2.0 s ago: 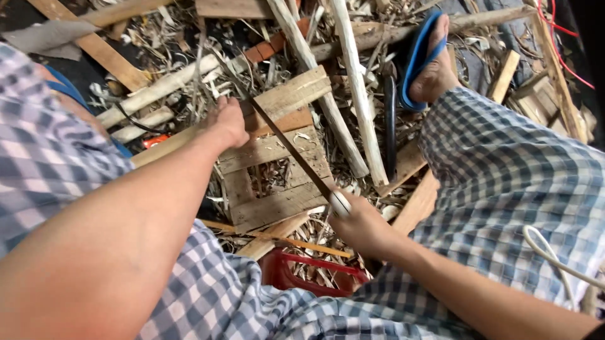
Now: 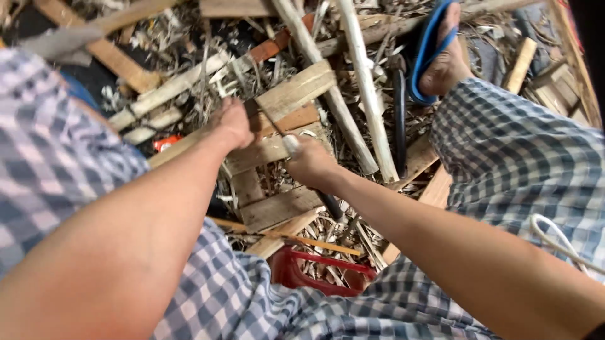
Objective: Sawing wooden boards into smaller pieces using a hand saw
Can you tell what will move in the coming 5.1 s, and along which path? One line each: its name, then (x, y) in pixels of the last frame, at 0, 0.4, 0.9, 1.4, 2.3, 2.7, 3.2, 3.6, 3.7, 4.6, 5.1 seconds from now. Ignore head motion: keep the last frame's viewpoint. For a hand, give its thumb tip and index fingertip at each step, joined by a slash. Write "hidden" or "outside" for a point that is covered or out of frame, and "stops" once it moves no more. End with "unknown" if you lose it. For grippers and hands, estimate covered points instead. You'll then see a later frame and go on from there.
hand saw with black handle: (278, 129) (297, 147) (311, 166) (295, 108) (305, 144) (299, 144) (302, 149) (305, 152) (304, 153) (299, 141) (292, 139)
left hand: (243, 138)/(234, 111) (243, 138)/(233, 106) (244, 140)/(233, 108) (259, 138)/(235, 110) (256, 137)/(234, 106) (248, 140)/(232, 111) (244, 134)/(234, 107) (243, 134)/(234, 104) (242, 135)/(234, 105) (254, 138)/(242, 105) (252, 145)/(241, 112)
right hand: (291, 172)/(288, 154) (314, 194)/(307, 176) (334, 213)/(323, 187) (306, 154)/(302, 145) (326, 189)/(318, 145) (323, 185)/(311, 147) (324, 189)/(313, 151) (329, 194)/(318, 156) (329, 196)/(319, 159) (313, 180)/(311, 158) (306, 180)/(304, 159)

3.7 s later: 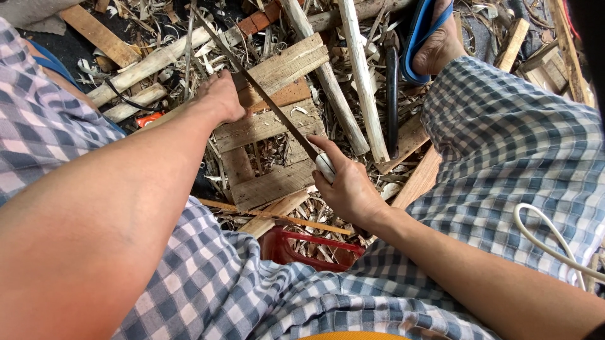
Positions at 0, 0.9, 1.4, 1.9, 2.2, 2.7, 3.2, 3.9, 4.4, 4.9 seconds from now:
hand saw with black handle: (295, 131) (290, 119) (282, 117) (270, 107) (313, 149) (318, 149) (306, 144) (312, 147) (311, 146) (304, 140)
left hand: (232, 114)/(222, 82) (244, 117)/(231, 82) (242, 124)/(229, 90) (243, 127)/(226, 92) (243, 123)/(223, 89) stops
right hand: (321, 176)/(310, 138) (305, 160)/(303, 138) (297, 160)/(296, 138) (284, 144)/(280, 128) (331, 187)/(323, 163) (340, 195)/(327, 168) (324, 188)/(316, 161) (330, 185)/(322, 164) (331, 194)/(322, 168) (324, 187)/(315, 161)

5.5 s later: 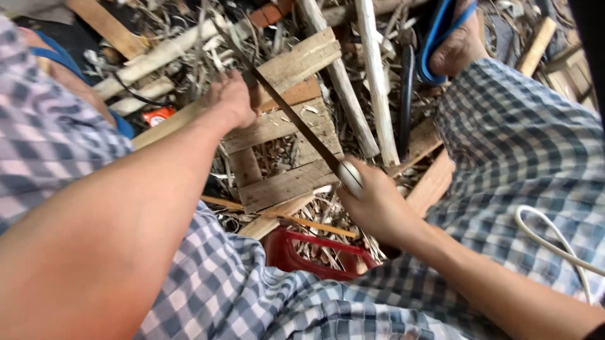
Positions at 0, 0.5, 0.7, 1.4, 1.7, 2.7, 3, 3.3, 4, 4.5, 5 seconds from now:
hand saw with black handle: (317, 144) (287, 124) (319, 152) (298, 131) (311, 140) (327, 151) (321, 151) (281, 106) (286, 118) stops
left hand: (247, 123)/(229, 92) (253, 125)/(231, 88) (253, 120)/(229, 88) (249, 122)/(229, 85) (246, 118)/(228, 80) (242, 118)/(221, 81) (241, 115)/(227, 81) (244, 117)/(226, 80) (246, 119)/(231, 86) (249, 120)/(237, 92) (241, 121)/(233, 94)
right hand: (332, 192)/(323, 166) (306, 167)/(302, 147) (337, 194)/(330, 170) (315, 171)/(308, 145) (326, 185)/(319, 165) (347, 189)/(332, 165) (344, 194)/(331, 166) (297, 146)/(294, 128) (303, 156)/(297, 135) (309, 159)/(302, 136) (300, 148)/(291, 128)

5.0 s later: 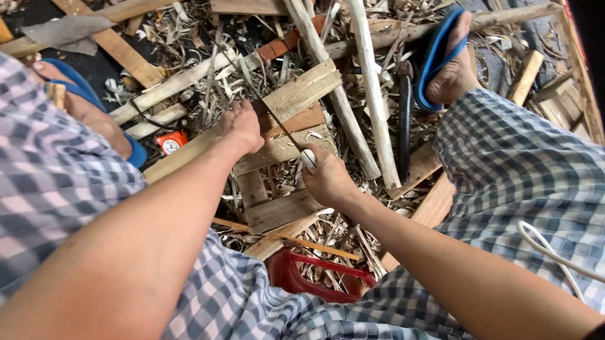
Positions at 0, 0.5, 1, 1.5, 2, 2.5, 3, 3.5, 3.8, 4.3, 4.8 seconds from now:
hand saw with black handle: (291, 140) (293, 141) (293, 139) (293, 141) (299, 143) (297, 141) (320, 168) (291, 143) (308, 156) (318, 163) (317, 164)
left hand: (245, 142)/(238, 115) (250, 142)/(238, 116) (240, 138)/(234, 110) (251, 142)/(237, 113) (249, 142)/(235, 116) (251, 138)/(238, 110) (247, 142)/(236, 112) (249, 143)/(237, 110) (252, 143)/(237, 107) (248, 138)/(231, 101) (244, 136)/(228, 103)
right hand: (301, 170)/(292, 150) (302, 172)/(293, 149) (304, 171)/(293, 147) (305, 174)/(294, 151) (309, 174)/(298, 150) (307, 174)/(296, 148) (340, 206)/(325, 179) (307, 179)/(298, 158) (321, 191)/(311, 170) (333, 199)/(325, 176) (338, 205)/(322, 184)

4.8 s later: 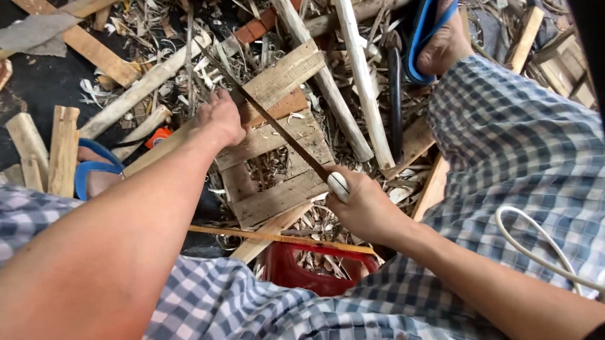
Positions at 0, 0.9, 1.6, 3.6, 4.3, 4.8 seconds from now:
hand saw with black handle: (309, 160) (273, 121) (296, 150) (307, 66) (436, 99) (323, 170)
long pale wooden board: (224, 114) (230, 120) (225, 116) (235, 122) (215, 53) (178, 29)
left hand: (237, 133)/(218, 100) (241, 137)/(225, 105) (244, 136)/(223, 100) (250, 136)/(232, 107) (244, 72)/(206, 50) (231, 3)/outside
right hand: (332, 201)/(315, 179) (305, 158)/(297, 129) (314, 191)/(306, 171) (310, 119)/(307, 84) (395, 142)/(413, 107) (337, 199)/(334, 163)

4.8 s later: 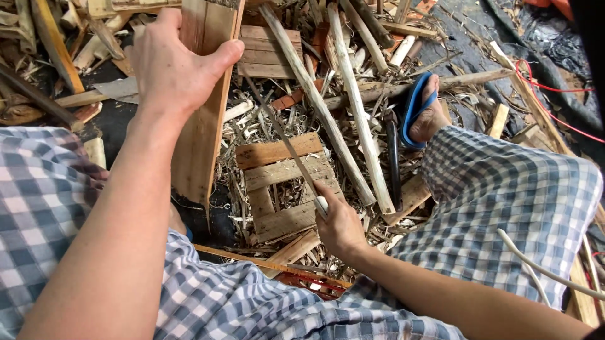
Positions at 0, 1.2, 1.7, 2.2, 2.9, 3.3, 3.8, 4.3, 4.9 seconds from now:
long pale wooden board: (206, 61) (231, 82) (256, 94) (278, 103) (319, 85) (306, 80) (364, 55) (384, 38) (324, 77)
left hand: (240, 48)/(199, 41) (260, 93)/(232, 58) (288, 114)/(266, 79) (308, 124)/(294, 74) (194, 37)/(213, 39) (189, 32)/(214, 30) (191, 46)/(198, 35) (176, 37)/(185, 19) (176, 48)/(186, 52)
right hand: (321, 208)/(318, 177) (324, 235)/(314, 200) (298, 81)/(284, 87) (311, 94)/(305, 93) (368, 92)/(360, 97) (359, 103)/(346, 106) (412, 63)/(400, 66) (417, 62)/(415, 50) (367, 81)/(357, 87)

